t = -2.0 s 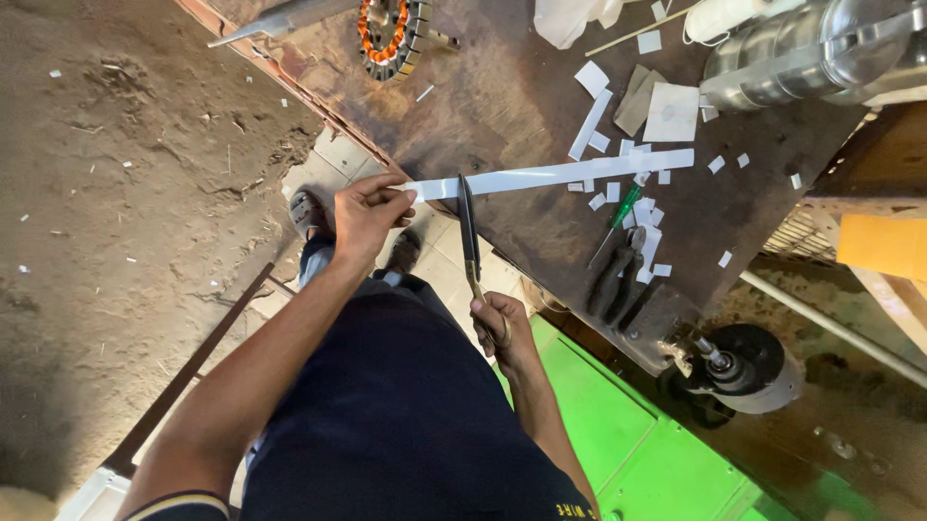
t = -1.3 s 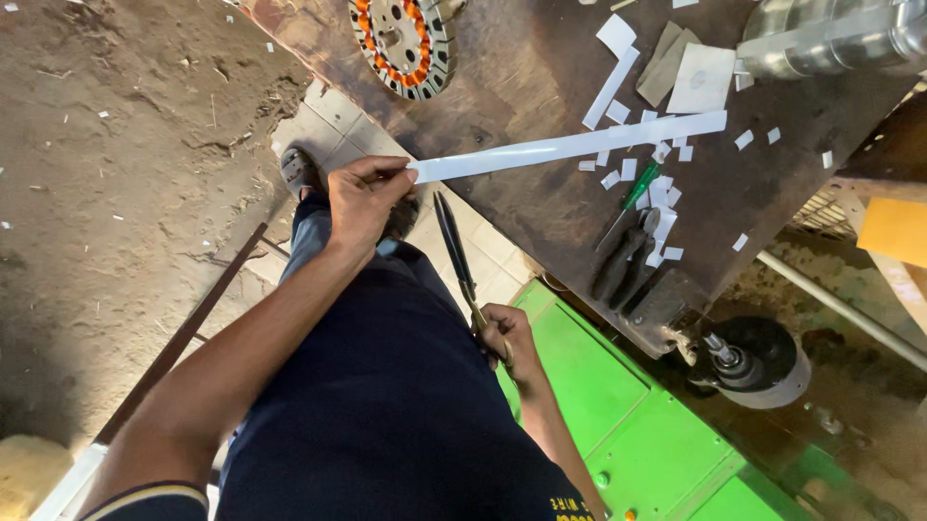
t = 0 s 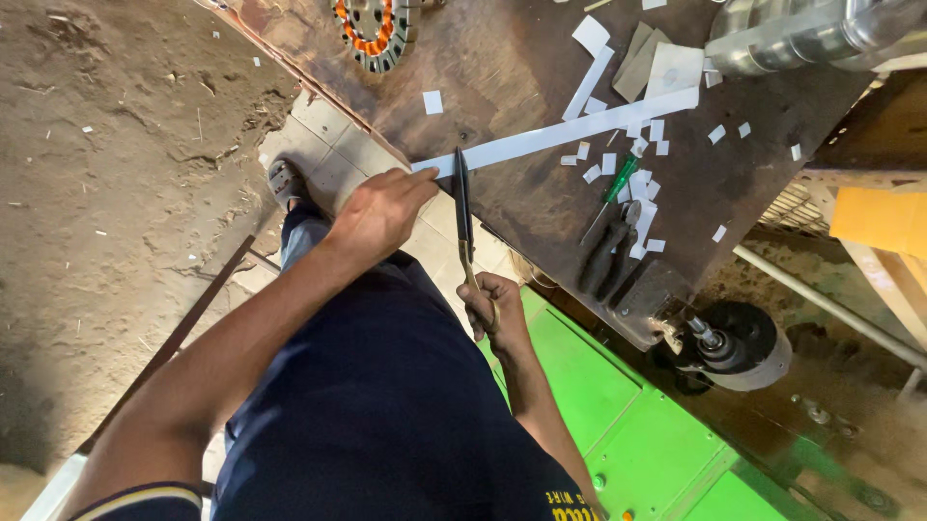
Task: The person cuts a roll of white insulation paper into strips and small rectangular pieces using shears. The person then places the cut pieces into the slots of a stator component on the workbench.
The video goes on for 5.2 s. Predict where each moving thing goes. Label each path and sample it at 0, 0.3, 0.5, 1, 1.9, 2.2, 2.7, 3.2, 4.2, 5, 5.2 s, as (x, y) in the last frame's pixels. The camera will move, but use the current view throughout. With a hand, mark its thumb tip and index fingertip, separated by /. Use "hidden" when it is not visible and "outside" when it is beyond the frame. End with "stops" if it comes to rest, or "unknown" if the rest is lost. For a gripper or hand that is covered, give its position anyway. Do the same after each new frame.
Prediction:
shears with brass handles: (465, 239) (457, 243) (458, 242) (462, 272) (450, 251) (465, 236) (456, 244) (459, 271) (440, 249) (452, 238) (454, 236)
long white insulation paper strip: (558, 133) (543, 136) (541, 140) (547, 133) (567, 127) (566, 127) (543, 135) (543, 134) (545, 134) (539, 132) (537, 135)
small white paper piece: hidden hidden hidden hidden (417, 158) (431, 92) stops
left hand: (415, 197)/(429, 181) (393, 184)/(392, 166) (405, 174)/(398, 159) (403, 172)/(400, 162) (411, 158)/(410, 147) (423, 179)/(432, 166) (406, 176)/(400, 159) (404, 170)/(401, 160) (407, 170)/(404, 160) (396, 193)/(405, 180) (396, 176)/(397, 160)
right hand: (458, 285)/(468, 304) (451, 286)/(465, 307) (452, 284)/(466, 303) (483, 314)/(474, 326) (446, 300)/(458, 311) (461, 282)/(467, 300) (455, 283)/(466, 305) (480, 311)/(472, 324) (441, 296)/(450, 304) (452, 281)/(456, 298) (449, 277)/(460, 301)

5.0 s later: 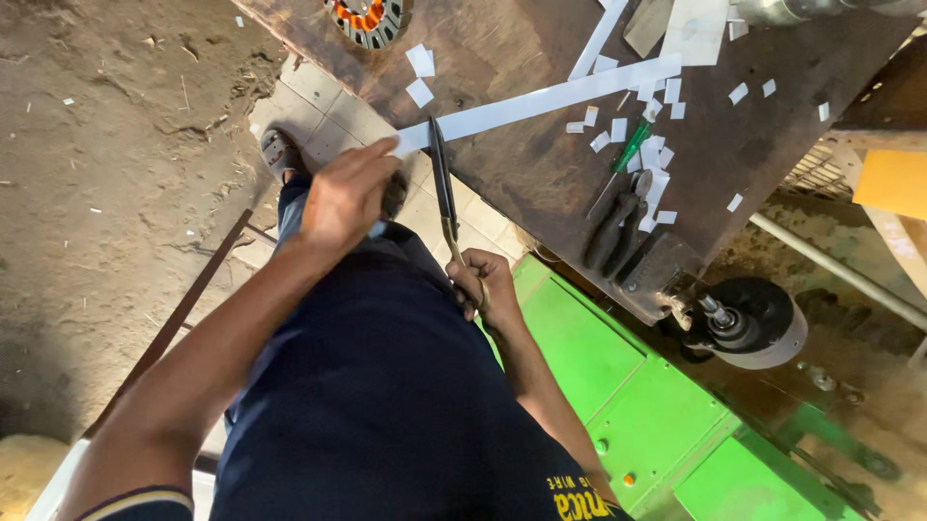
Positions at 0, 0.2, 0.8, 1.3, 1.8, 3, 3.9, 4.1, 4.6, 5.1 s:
shears with brass handles: (448, 217) (449, 215) (456, 249) (430, 227) (432, 223) (446, 216) (438, 224) (437, 222) (449, 214) (448, 215)
left hand: (386, 170)/(394, 157) (385, 152)/(386, 135) (394, 143)/(391, 132) (398, 144)/(396, 133) (397, 143)/(394, 134) (399, 144)/(391, 126) (403, 140)/(398, 127) (403, 141)/(398, 128) (406, 113)/(403, 94) (381, 147)/(383, 130)
right hand: (448, 263)/(453, 280) (445, 259)/(456, 284) (474, 290)/(466, 303) (436, 276)/(444, 285) (438, 273)/(446, 286) (446, 263)/(458, 284) (451, 267)/(453, 285) (442, 270)/(449, 283) (442, 266)/(455, 280) (448, 260)/(454, 279)

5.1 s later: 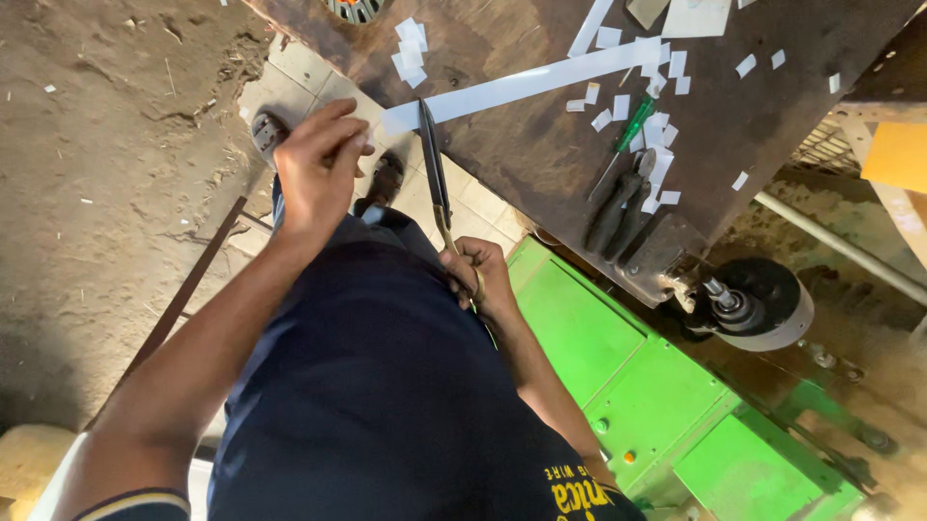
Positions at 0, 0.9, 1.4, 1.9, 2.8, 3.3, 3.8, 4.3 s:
shears with brass handles: (439, 205) (533, 156) (688, 95) (642, 67) (556, 221) (525, 255) (516, 254) (510, 252)
long white insulation paper strip: (521, 85) (516, 101) (577, 94) (533, 54) (548, 71) (573, 66) (575, 86) (562, 86)
left hand: (364, 138)/(365, 120) (428, 169)/(427, 168) (464, 227)/(474, 192) (464, 221)/(470, 199) (515, 204)/(521, 177) (531, 185)/(538, 159) (533, 192)/(535, 174) (525, 191)/(526, 173)
right hand: (440, 252)/(448, 271) (503, 223)/(490, 220) (558, 156)/(587, 146) (516, 141)/(540, 129) (546, 303)/(514, 278) (540, 365)/(488, 310) (526, 367)/(480, 305) (475, 334)/(478, 303)

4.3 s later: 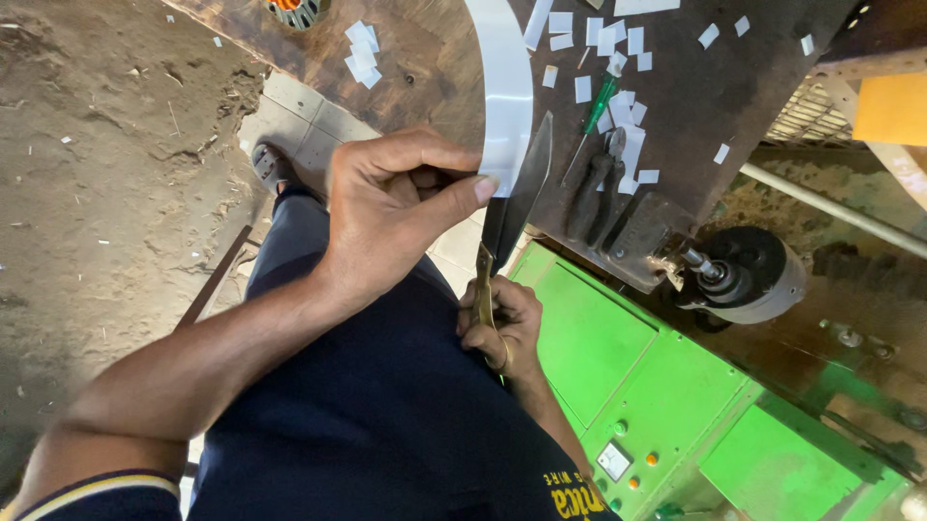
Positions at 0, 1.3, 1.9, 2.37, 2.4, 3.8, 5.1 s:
shears with brass handles: (490, 249) (476, 228) (485, 222) (498, 213) (498, 210) (488, 214) (491, 216)
long white insulation paper strip: (505, 80) (490, 51) (526, 22) (529, 41) (535, 41) outside (509, 35)
left hand: (484, 185)/(482, 167) (469, 167)/(479, 134) (516, 100)/(500, 76) (510, 117)/(502, 109) (510, 120)/(503, 111) (493, 105)/(481, 74) (489, 144)/(483, 93)
right hand: (461, 333)/(465, 303) (459, 294)/(461, 289) (455, 281)/(461, 275) (467, 276)/(471, 266) (469, 274)/(472, 264) (459, 278)/(464, 275) (461, 274)/(469, 268)

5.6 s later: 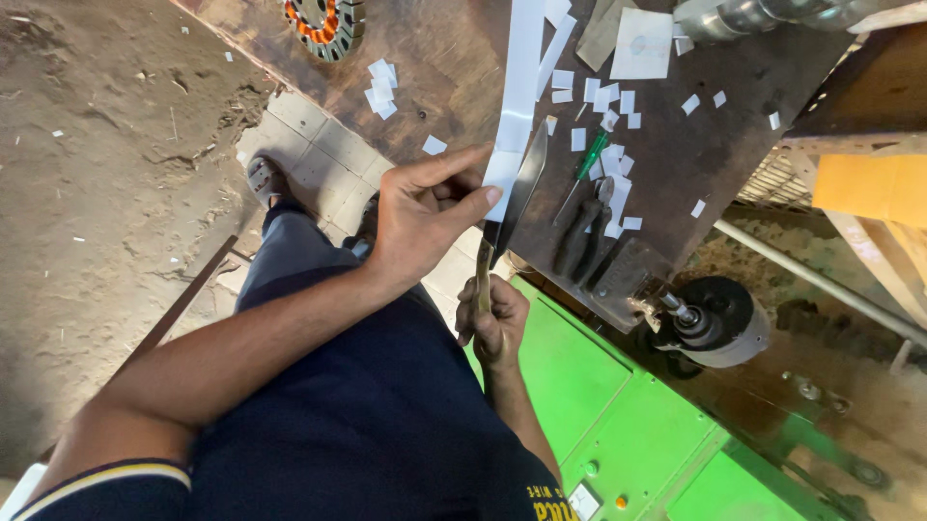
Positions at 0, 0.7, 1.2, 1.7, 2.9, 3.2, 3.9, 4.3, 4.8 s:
shears with brass handles: (490, 246) (479, 250) (478, 259) (493, 247) (490, 265) (485, 245) (506, 234) (484, 280) (476, 276)
long white insulation paper strip: (519, 98) (514, 89) (504, 88) (530, 99) (535, 114) (528, 88) (531, 110) (534, 118) (517, 121)
left hand: (492, 195)/(491, 146) (490, 167)/(487, 115) (495, 155)/(490, 89) (504, 178)/(506, 126) (503, 211)/(504, 159) (507, 150)/(505, 86) (508, 180)/(504, 141) (506, 185)/(504, 147) (510, 132)/(508, 72)
right hand: (484, 318)/(462, 295) (448, 304)/(455, 306) (448, 313)/(454, 309) (467, 315)/(466, 293) (461, 293)/(469, 291) (454, 298)/(463, 293) (473, 314)/(462, 278) (453, 291)/(463, 279) (447, 297)/(458, 296)

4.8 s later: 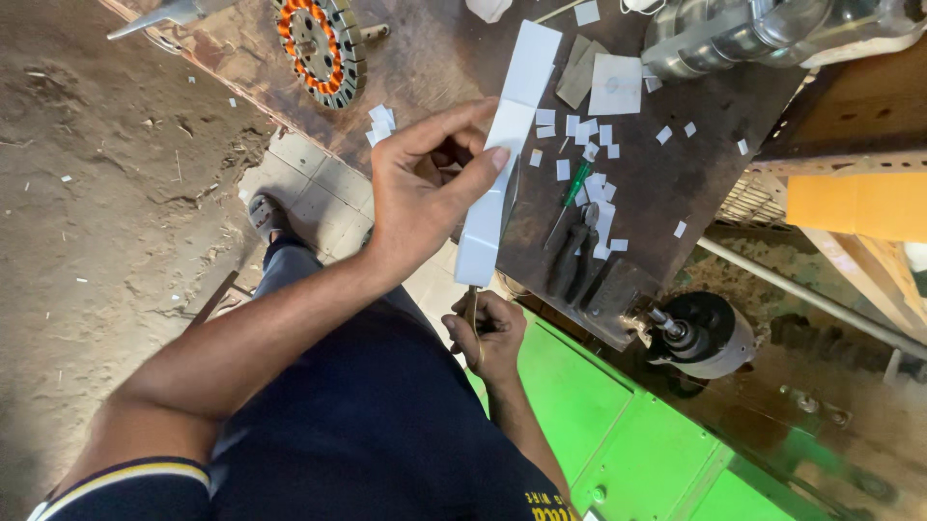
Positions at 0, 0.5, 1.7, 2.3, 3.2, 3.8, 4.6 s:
shears with brass handles: (474, 295) (516, 238) (495, 252) (486, 263) (513, 301) (486, 365) (469, 329)
long white insulation paper strip: (504, 149) (505, 201) (482, 248) (470, 226) (529, 179) (511, 188) (511, 188)
left hand: (496, 159)/(491, 107) (505, 200)/(499, 159) (493, 204)/(489, 164) (484, 197)/(478, 150) (428, 220)/(444, 218) (434, 316)/(461, 283) (367, 331)/(380, 325)
right hand: (446, 316)/(457, 314) (472, 315)/(471, 285) (461, 308)/(467, 296) (460, 315)/(461, 316) (534, 364)/(485, 348) (486, 428)/(447, 399) (463, 396)/(430, 373)

